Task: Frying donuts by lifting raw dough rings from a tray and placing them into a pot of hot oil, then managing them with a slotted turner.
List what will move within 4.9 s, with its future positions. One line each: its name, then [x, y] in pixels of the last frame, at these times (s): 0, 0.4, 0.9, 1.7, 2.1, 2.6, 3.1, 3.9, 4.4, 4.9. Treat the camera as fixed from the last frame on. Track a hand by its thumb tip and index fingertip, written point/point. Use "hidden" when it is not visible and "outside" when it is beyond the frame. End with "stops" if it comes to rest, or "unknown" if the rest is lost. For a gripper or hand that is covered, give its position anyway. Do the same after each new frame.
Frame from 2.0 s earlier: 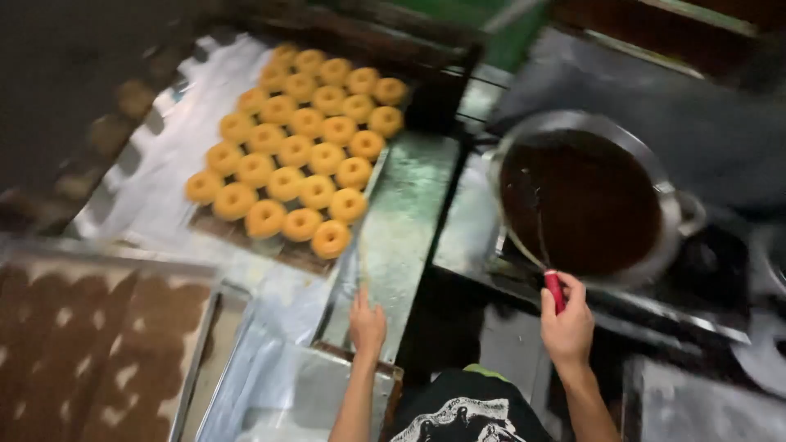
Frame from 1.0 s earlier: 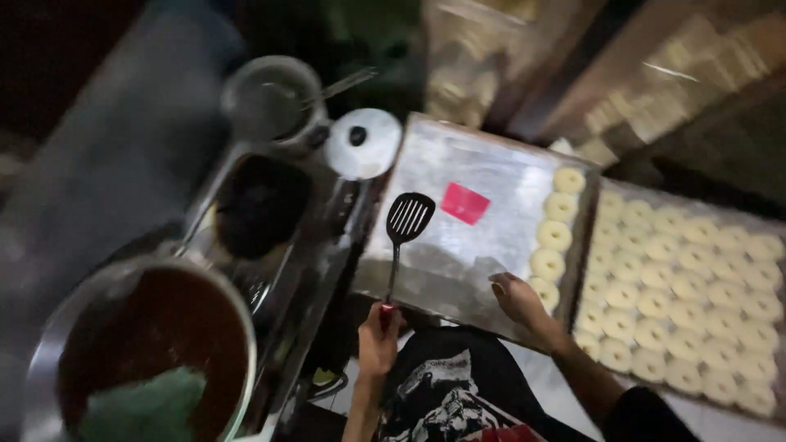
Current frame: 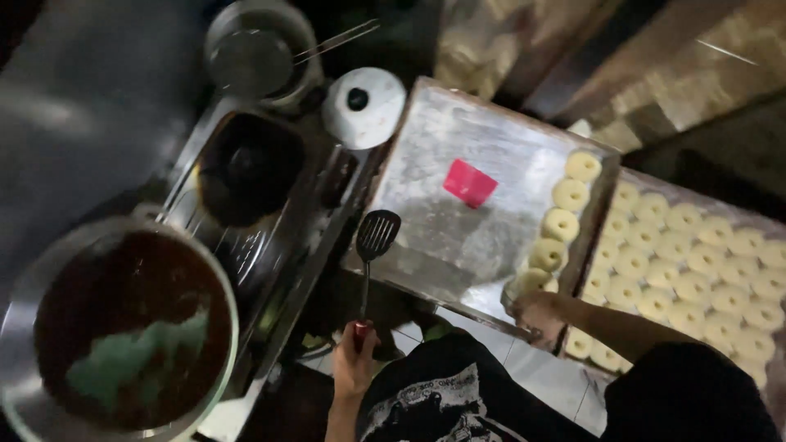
black slotted turner with red handle: [366, 276] [336, 288] [228, 372] [174, 403] [167, 432] [187, 401] [298, 310] [378, 269] [386, 276] [384, 275]
pink dough scraper: [469, 183] [469, 183] [469, 183] [469, 183] [469, 183] [469, 183] [466, 181] [488, 298] [504, 303] [514, 288]
raw dough ring: [516, 297] [527, 314] [350, 253] [207, 355] [185, 374] [142, 410] stops
left hand: [371, 332]/[372, 329] [353, 343]/[358, 343] [272, 413]/[274, 412] outside outside outside [310, 377]/[297, 362] [355, 327]/[351, 305] [355, 334]/[351, 305] [362, 332]/[362, 314]
right hand: [539, 341]/[530, 330] [538, 325]/[517, 325] [340, 253]/[329, 237] [309, 262]/[294, 254] [270, 344]/[282, 346] [361, 254]/[361, 252] [456, 185]/[491, 213] [485, 305]/[493, 304] [495, 302]/[505, 312] [522, 289]/[520, 300]

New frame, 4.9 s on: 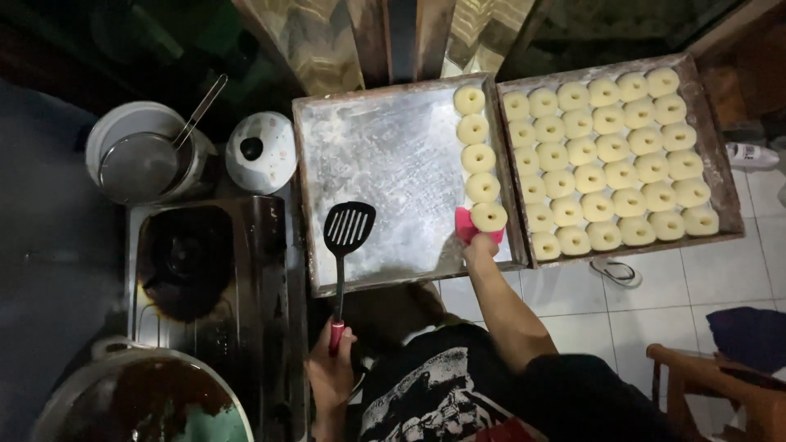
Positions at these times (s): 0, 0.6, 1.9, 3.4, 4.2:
black slotted turner with red handle: [340, 273] [310, 308] outside [302, 315] outside
pink dough scraper: [474, 226] [425, 247] [195, 334] [474, 196] [246, 357]
raw dough ring: [489, 217] [433, 220] outside hidden outside
raw dough ring: [483, 188] [483, 188] [483, 188] [481, 184] [266, 309]
left hand: [344, 331]/[341, 317] [328, 364]/[318, 349] outside [324, 376]/[313, 364] outside
right hand: [483, 223]/[489, 234] [449, 242]/[448, 221] [258, 247]/[253, 234] [481, 201]/[490, 199] [302, 288]/[274, 281]

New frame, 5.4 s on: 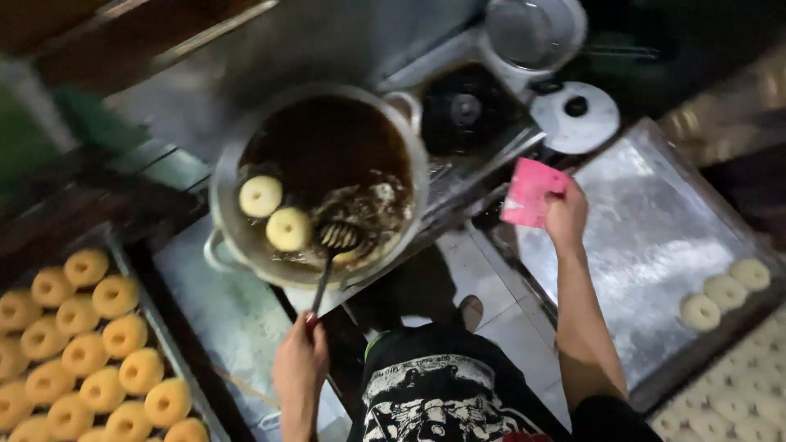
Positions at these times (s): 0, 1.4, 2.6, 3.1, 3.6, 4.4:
black slotted turner with red handle: [325, 273] [509, 223] [536, 234] [515, 241] [438, 232] [293, 288]
pink dough scraper: [534, 193] [629, 325] [644, 327] [664, 307] [610, 266] [368, 233]
raw dough ring: [348, 243] hidden hidden hidden [327, 241] [276, 257]
raw dough ring: [699, 312] [699, 312] [699, 312] [700, 307] [628, 251] [348, 236]
left hand: [317, 322]/[319, 325] [493, 270]/[479, 256] [511, 282]/[511, 265] [493, 291]/[492, 274] [425, 288]/[417, 269] [300, 344]/[292, 329]
right hand: [550, 198]/[547, 182] [640, 341]/[635, 344] [645, 342]/[645, 340] [672, 309]/[674, 318] [622, 274]/[624, 262] [368, 208]/[373, 213]

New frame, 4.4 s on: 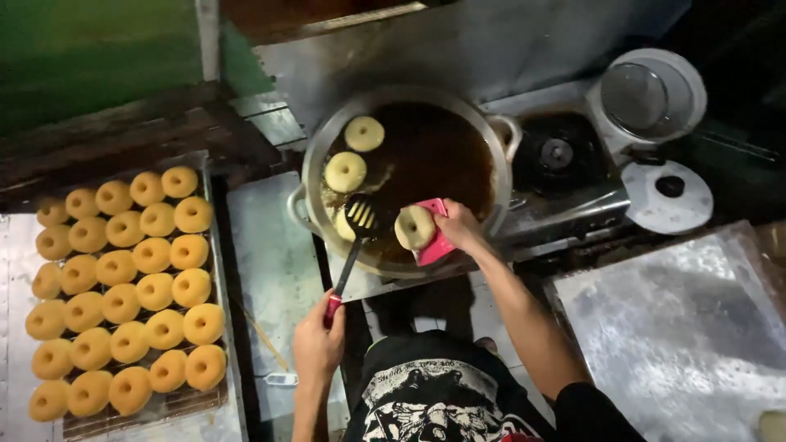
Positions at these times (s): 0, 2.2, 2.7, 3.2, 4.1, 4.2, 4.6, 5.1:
black slotted turner with red handle: [351, 255] hidden hidden [543, 272] [376, 250] [363, 250] [367, 239] [354, 240]
pink dough scraper: [430, 232] [669, 364] [703, 413] [722, 403] [472, 211] [446, 214] [486, 180] [624, 295]
raw dough ring: [351, 221] hidden hidden hidden [346, 155] stops
raw dough ring: [415, 227] hidden hidden hidden [353, 191] stops
raw dough ring: [785, 422] [785, 422] [753, 415] [755, 406] [462, 202] [433, 209] [388, 232] [365, 214]
right hand: [439, 209]/[441, 216] [682, 377]/[673, 378] [703, 420]/[693, 429] [730, 416]/[738, 420] [486, 192]/[477, 196] [459, 195]/[452, 201] [502, 170]/[505, 180] [617, 297]/[648, 306]

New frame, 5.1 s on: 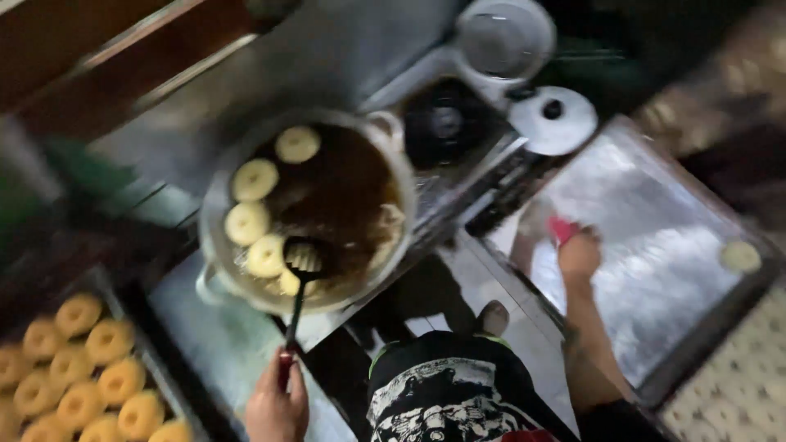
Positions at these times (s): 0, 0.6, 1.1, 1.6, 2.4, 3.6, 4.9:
black slotted turner with red handle: [297, 303] [545, 238] [462, 252] [494, 256] [313, 310] [368, 265] [599, 361]
pink dough scraper: [564, 231] [648, 295] [668, 269] [669, 267] [429, 223] [553, 270] hidden
raw dough ring: [739, 257] [739, 257] [704, 262] [701, 256] [408, 214] [327, 271] [327, 271]
wooden tray full of dough rings: [737, 374] [737, 374] [737, 374] [737, 374] [737, 374] [737, 374] [770, 415]
left hand: [294, 365]/[281, 347] [518, 278]/[509, 258] [446, 279]/[439, 275] [475, 305]/[464, 278] [322, 361]/[309, 346] [352, 323]/[353, 318] [613, 408]/[603, 421]
right hand: [560, 236]/[586, 232] [657, 300]/[659, 299] [671, 276]/[665, 281] [678, 275]/[673, 273] [435, 219]/[426, 207] [573, 274]/[567, 271] outside

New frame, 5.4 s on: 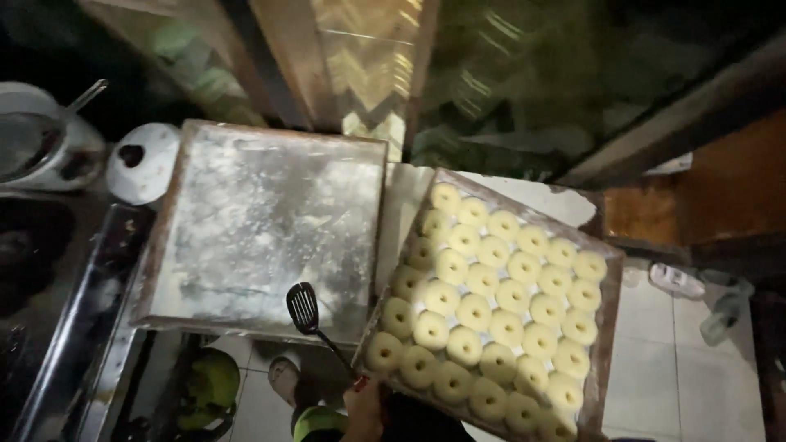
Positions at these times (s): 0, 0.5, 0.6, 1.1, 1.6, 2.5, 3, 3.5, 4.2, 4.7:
black slotted turner with red handle: [327, 341] [146, 352] [106, 347] [75, 283] [57, 334] outside outside outside outside outside
pink dough scraper: hidden [453, 428] [421, 416] [355, 370] [338, 371] [34, 418] outside outside outside outside
wooden tray full of dough rings: [491, 313] [360, 285] [322, 269] [274, 231] [271, 226] [281, 215] stops
left hand: [379, 375]/[373, 379] [221, 367]/[213, 364] [190, 356]/[177, 368] [150, 302]/[147, 309] [134, 288]/[140, 309] [81, 432]/outside outside outside outside outside

